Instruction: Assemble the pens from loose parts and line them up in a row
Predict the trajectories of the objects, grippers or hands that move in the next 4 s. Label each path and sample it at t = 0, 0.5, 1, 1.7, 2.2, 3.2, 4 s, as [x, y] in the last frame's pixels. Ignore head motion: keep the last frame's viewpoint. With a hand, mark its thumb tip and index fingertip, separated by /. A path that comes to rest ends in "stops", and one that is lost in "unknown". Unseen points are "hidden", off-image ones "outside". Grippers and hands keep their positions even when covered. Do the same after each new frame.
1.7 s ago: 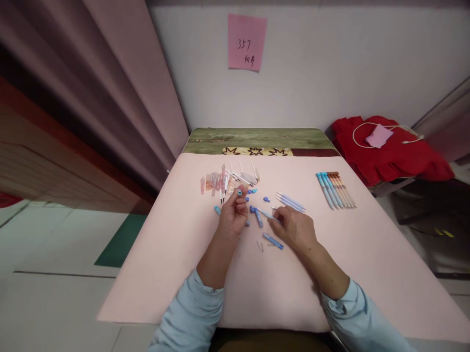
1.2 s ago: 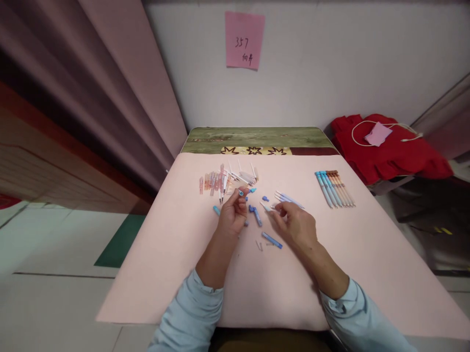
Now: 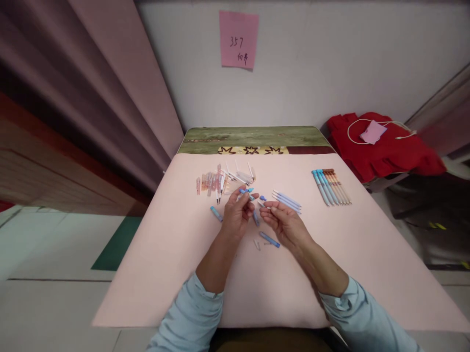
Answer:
blue pen barrel: [247, 196] [262, 206] [261, 204] [247, 197] [245, 197] [244, 195] [256, 200]
left hand: [251, 193]/[247, 188] [265, 204]/[264, 206] [265, 202]/[263, 199] [248, 196]/[250, 195] [243, 194]/[245, 192] [242, 194]/[245, 192] [258, 199]/[258, 198]
right hand: [270, 206]/[267, 204] [273, 208]/[274, 208] [269, 210]/[273, 211] [292, 194]/[276, 203] [264, 214]/[259, 218] [270, 237]/[270, 238] [269, 210]/[270, 209]

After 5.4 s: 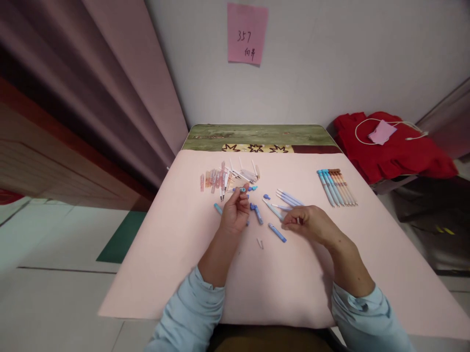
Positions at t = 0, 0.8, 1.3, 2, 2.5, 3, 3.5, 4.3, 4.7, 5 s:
blue pen barrel: [242, 190] [245, 191] [249, 191] [260, 198] [262, 199] [261, 197] [262, 198] [262, 199] [252, 194] [250, 193]
left hand: [239, 190]/[241, 185] [243, 190]/[247, 187] [244, 190]/[248, 188] [258, 196]/[261, 196] [270, 199]/[268, 202] [270, 199]/[268, 201] [270, 199]/[269, 202] [271, 200]/[268, 203] [248, 193]/[252, 191] [246, 192]/[250, 190]
right hand: [284, 225]/[287, 227] [281, 223]/[278, 222] [274, 212]/[271, 209] [278, 206]/[277, 203] [275, 209]/[275, 207] [275, 209]/[277, 208] [275, 208]/[277, 208] [274, 208]/[275, 209] [276, 205]/[278, 211] [272, 216]/[278, 222]

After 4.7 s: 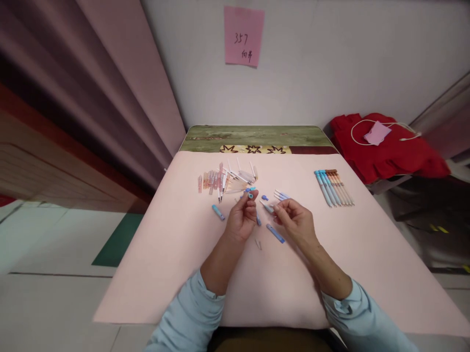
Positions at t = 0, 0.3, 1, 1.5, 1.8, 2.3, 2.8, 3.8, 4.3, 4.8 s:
blue pen barrel: [250, 196] [249, 195] [241, 192] [245, 192] [249, 194] [246, 194] [250, 195] [251, 195] stops
left hand: [246, 195]/[250, 193] [245, 194]/[248, 192] [237, 191]/[241, 186] [244, 192]/[246, 190] [252, 195]/[253, 192] [247, 192]/[248, 191] [257, 194]/[256, 194] [262, 197]/[259, 197] [261, 196]/[261, 197] [264, 198]/[263, 198]
right hand: [275, 207]/[276, 213] [270, 218]/[276, 224] [277, 217]/[280, 217] [275, 217]/[279, 219] [279, 216]/[281, 218] [280, 212]/[279, 210] [278, 212]/[277, 211] [276, 210]/[275, 215] [275, 208]/[272, 216] [270, 211]/[274, 213]

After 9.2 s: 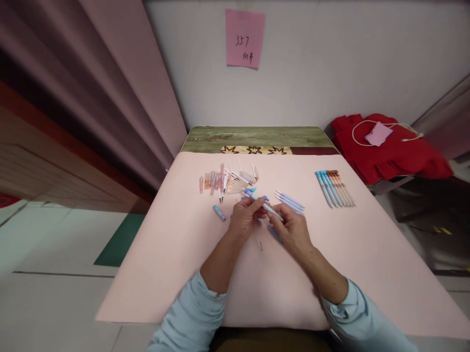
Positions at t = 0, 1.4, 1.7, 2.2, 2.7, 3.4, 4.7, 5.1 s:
blue pen barrel: [253, 197] [257, 195] [247, 193] [245, 192] [258, 193] [289, 207] [298, 192] [276, 192]
pale blue pen tip section: [272, 212] [266, 221] [265, 213] [264, 210] [267, 211] [274, 213] [280, 209] [274, 213]
left hand: [265, 199]/[265, 202] [264, 198]/[264, 209] [254, 192]/[255, 199] [251, 191]/[252, 197] [268, 200]/[266, 207] [247, 190]/[254, 197] [258, 195]/[261, 199] [269, 203]/[267, 208]
right hand: [270, 214]/[268, 215] [267, 214]/[261, 228] [273, 209]/[266, 227] [271, 212]/[268, 223] [266, 216]/[269, 220] [272, 215]/[270, 213] [280, 203]/[276, 210] [266, 217]/[273, 223]

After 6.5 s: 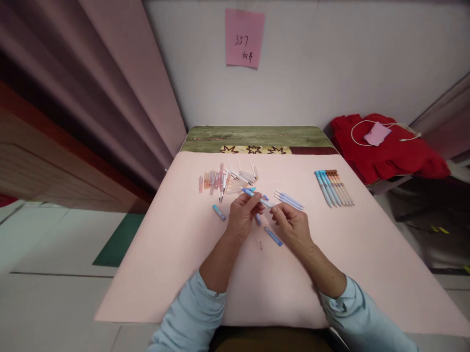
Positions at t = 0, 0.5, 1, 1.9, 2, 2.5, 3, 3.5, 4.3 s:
blue pen barrel: [251, 194] [251, 196] [251, 196] [252, 196] [252, 196] [268, 194] [266, 197] [264, 200] [257, 197]
pale blue pen tip section: [269, 206] [269, 208] [267, 209] [267, 210] [267, 210] [287, 206] [285, 208] [284, 208] [281, 208]
small blue pen end cap: hidden hidden hidden hidden hidden hidden [253, 206] [256, 206] [245, 191]
left hand: [260, 195]/[261, 196] [262, 197]/[262, 201] [262, 198]/[263, 203] [263, 198]/[263, 205] [264, 198]/[263, 205] [254, 197]/[256, 195] [257, 206]/[259, 202] [256, 208]/[259, 207] [249, 192]/[245, 189]
right hand: [274, 209]/[272, 217] [270, 213]/[270, 217] [272, 212]/[270, 223] [268, 214]/[268, 217] [268, 214]/[267, 218] [281, 205]/[282, 205] [282, 205]/[283, 211] [280, 206]/[281, 211] [277, 207]/[278, 211]

